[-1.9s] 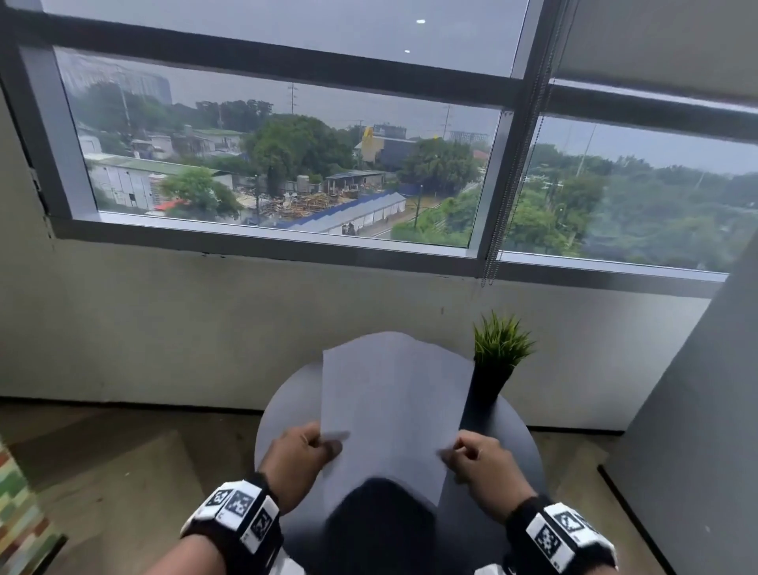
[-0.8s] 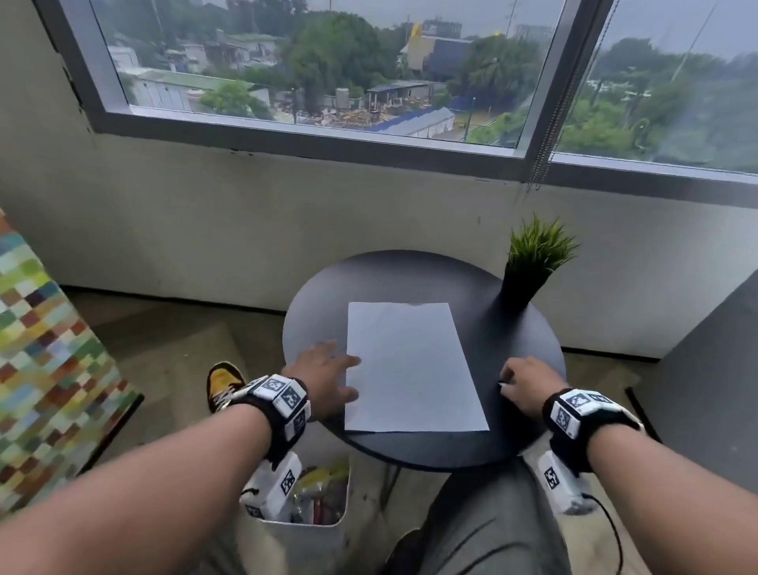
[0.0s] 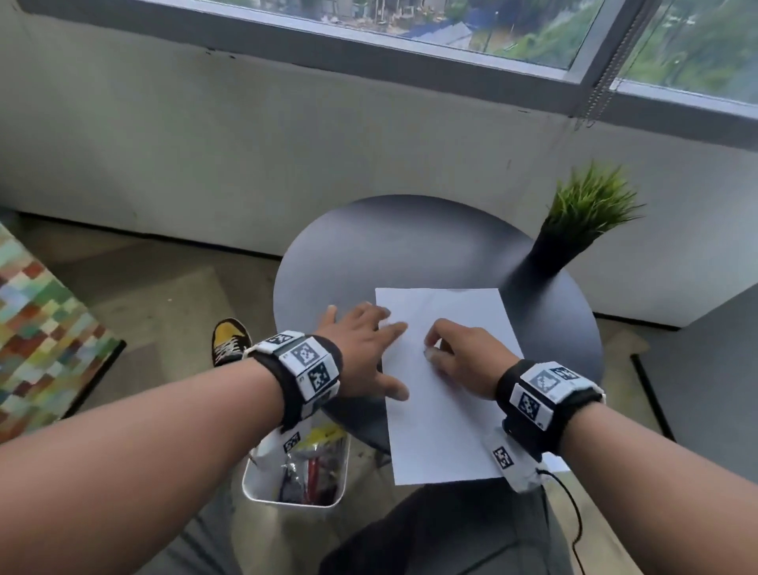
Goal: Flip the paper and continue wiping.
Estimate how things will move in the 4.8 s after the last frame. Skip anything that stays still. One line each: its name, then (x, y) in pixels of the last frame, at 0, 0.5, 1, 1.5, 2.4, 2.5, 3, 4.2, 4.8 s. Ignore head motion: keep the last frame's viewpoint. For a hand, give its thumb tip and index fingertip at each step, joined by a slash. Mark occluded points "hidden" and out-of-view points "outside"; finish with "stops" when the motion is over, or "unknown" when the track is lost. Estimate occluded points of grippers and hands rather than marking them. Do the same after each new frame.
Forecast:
white sheet of paper: (450, 382) (460, 410) (451, 371) (449, 363) (446, 357) stops
small white eraser: (429, 347) (420, 329) (434, 388) (432, 394) (429, 406) (425, 425) hidden (471, 412) hidden
left hand: (410, 392)/(404, 321) (406, 404)/(405, 315) (405, 375)/(391, 295) (417, 445)/(410, 337) (415, 451)/(427, 345) (415, 451)/(427, 345) (414, 450)/(432, 349) (416, 453)/(440, 350) (413, 451)/(438, 352)
right hand: (429, 349)/(429, 346) (422, 326)/(427, 323) (434, 389)/(438, 386) (416, 412)/(421, 409) (434, 395)/(441, 395) (427, 418)/(433, 417) (434, 390)/(438, 388) (471, 405)/(480, 405) (436, 419)/(442, 416)

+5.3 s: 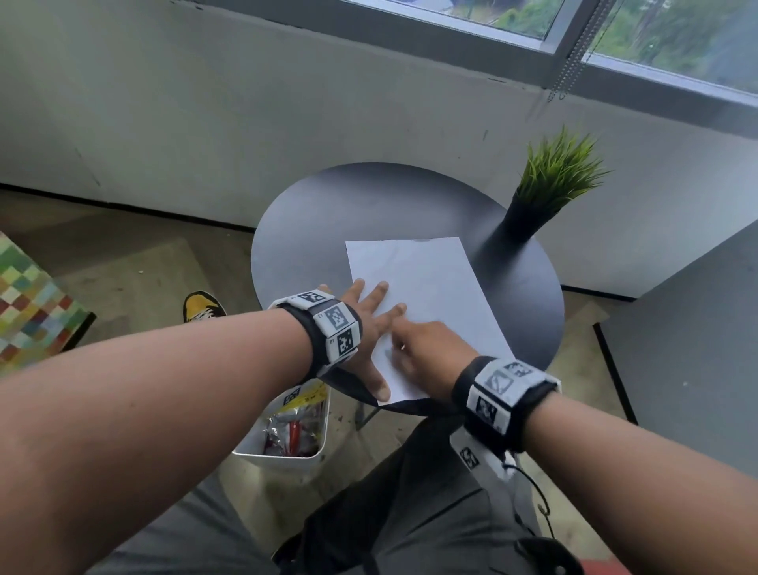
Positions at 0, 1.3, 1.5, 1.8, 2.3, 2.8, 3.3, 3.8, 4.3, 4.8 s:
white sheet of paper: (423, 312) (368, 359) (367, 351) (360, 350) (460, 152) (413, 240) (409, 331) (419, 370) (429, 357) (429, 357)
small white eraser: hidden (507, 314) (507, 314) (507, 314) (507, 314) (507, 314) (499, 307) (500, 290) (400, 295) (382, 312)
left hand: (388, 396)/(404, 300) (321, 335)/(310, 351) (300, 330)/(281, 346) (314, 339)/(316, 332) (365, 137)/(384, 119) (360, 226)/(353, 235) (345, 319)/(337, 312) (369, 358)/(370, 291) (381, 359)/(376, 277) (377, 361)/(376, 275)
right hand: (396, 349)/(398, 340) (423, 411)/(424, 358) (423, 415)/(424, 361) (408, 394)/(419, 347) (554, 179)/(586, 194) (503, 224)/(514, 245) (492, 314)/(490, 306) (501, 288)/(508, 299) (400, 295)/(396, 291) (387, 313)/(394, 313)

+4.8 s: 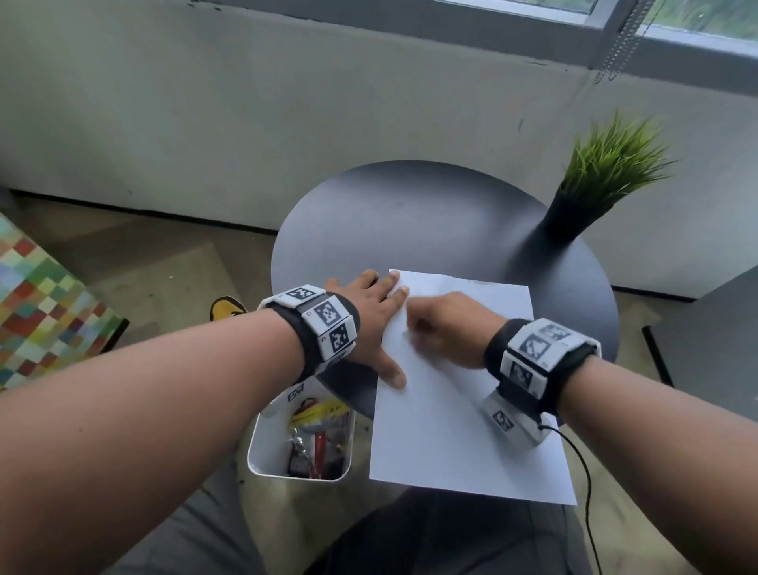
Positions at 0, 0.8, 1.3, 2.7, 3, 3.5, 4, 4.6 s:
white sheet of paper: (464, 379) (468, 365) (456, 335) (452, 330) (453, 329) (460, 336) (435, 374) (433, 372)
small white eraser: (411, 331) (439, 332) (456, 333) (476, 379) (477, 377) (453, 422) (519, 354) (496, 344)
left hand: (405, 383)/(403, 285) (408, 391)/(418, 301) (409, 375)/(406, 284) (405, 389)/(419, 291) (437, 411)/(448, 319) (416, 422)/(448, 322) (440, 407)/(438, 338) (433, 419)/(465, 316)
right hand: (416, 330)/(424, 329) (413, 364)/(416, 360) (457, 331)/(466, 330) (470, 378)/(483, 380) (475, 372)/(488, 373) (453, 417)/(470, 418) (514, 353)/(524, 349) (494, 345)/(497, 341)

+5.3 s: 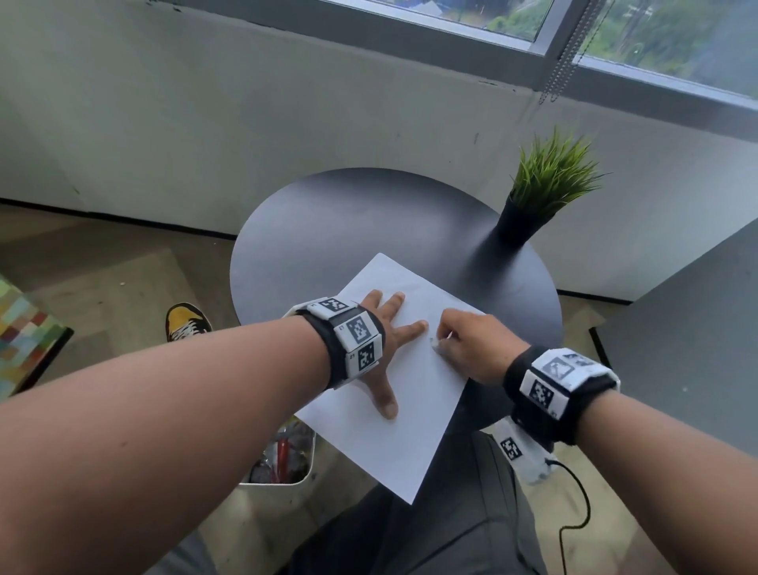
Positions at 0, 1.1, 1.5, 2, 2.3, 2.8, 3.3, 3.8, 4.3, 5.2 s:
white sheet of paper: (392, 369) (402, 330) (400, 331) (400, 331) (400, 331) (396, 337) (394, 348) (380, 373) (382, 374) (411, 344)
small white eraser: (436, 343) (438, 333) (439, 349) (434, 344) (431, 342) (426, 338) (426, 338) (442, 319) (444, 319) (448, 320)
left hand: (392, 414)/(426, 317) (406, 394)/(417, 316) (397, 404)/(421, 315) (393, 407)/(422, 317) (391, 409)/(420, 319) (384, 409)/(410, 313) (403, 388)/(403, 326) (397, 402)/(410, 311) (398, 403)/(410, 314) (386, 412)/(404, 317)
right hand: (439, 342)/(443, 341) (437, 333)/(447, 331) (440, 350)/(444, 348) (428, 405)/(431, 401) (412, 397)/(416, 394) (426, 339)/(430, 338) (425, 336)/(433, 334) (440, 319)/(449, 320) (407, 350)/(404, 347) (446, 318)/(458, 320)

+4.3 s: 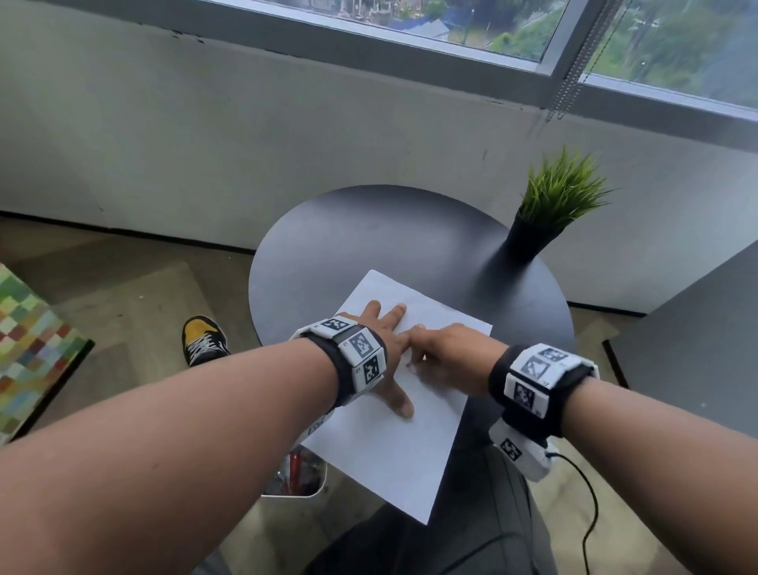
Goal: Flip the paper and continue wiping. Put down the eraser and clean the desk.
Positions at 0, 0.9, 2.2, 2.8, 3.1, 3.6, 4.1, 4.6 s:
white sheet of paper: (396, 388) (424, 358) (418, 358) (384, 375) (368, 391) (401, 306) (407, 285) (414, 275)
small white eraser: (456, 334) (460, 334) (422, 416) (497, 344) stops
left hand: (412, 416)/(422, 328) (399, 425)/(416, 331) (383, 427)/(409, 328) (292, 352)/(276, 366) (295, 362)/(285, 386) (315, 286)/(312, 294) (317, 289)/(311, 306) (314, 285)/(313, 301)
right hand: (419, 364)/(417, 361) (458, 332)/(470, 334) (426, 416)/(434, 408) (444, 410)/(439, 377) (432, 424)/(420, 373) (485, 315)/(496, 297) (478, 292)/(485, 308) (479, 296)/(480, 311)

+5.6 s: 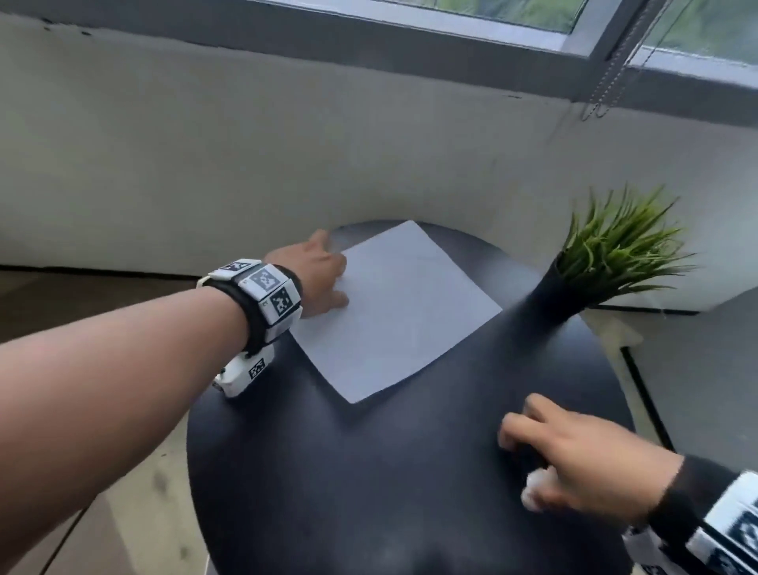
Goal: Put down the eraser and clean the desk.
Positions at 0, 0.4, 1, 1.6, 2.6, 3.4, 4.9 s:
small white eraser: (537, 483) (488, 365) (471, 324) stops
left hand: (346, 297)/(334, 278) (382, 330)/(374, 282) (342, 360)/(325, 300) outside/(337, 435) outside/(390, 523) outside/(351, 497) outside
right hand: (523, 495)/(512, 451) (488, 374)/(491, 367) (420, 573)/(399, 451) outside/(342, 514) outside/(399, 508) outside/(362, 547) outside

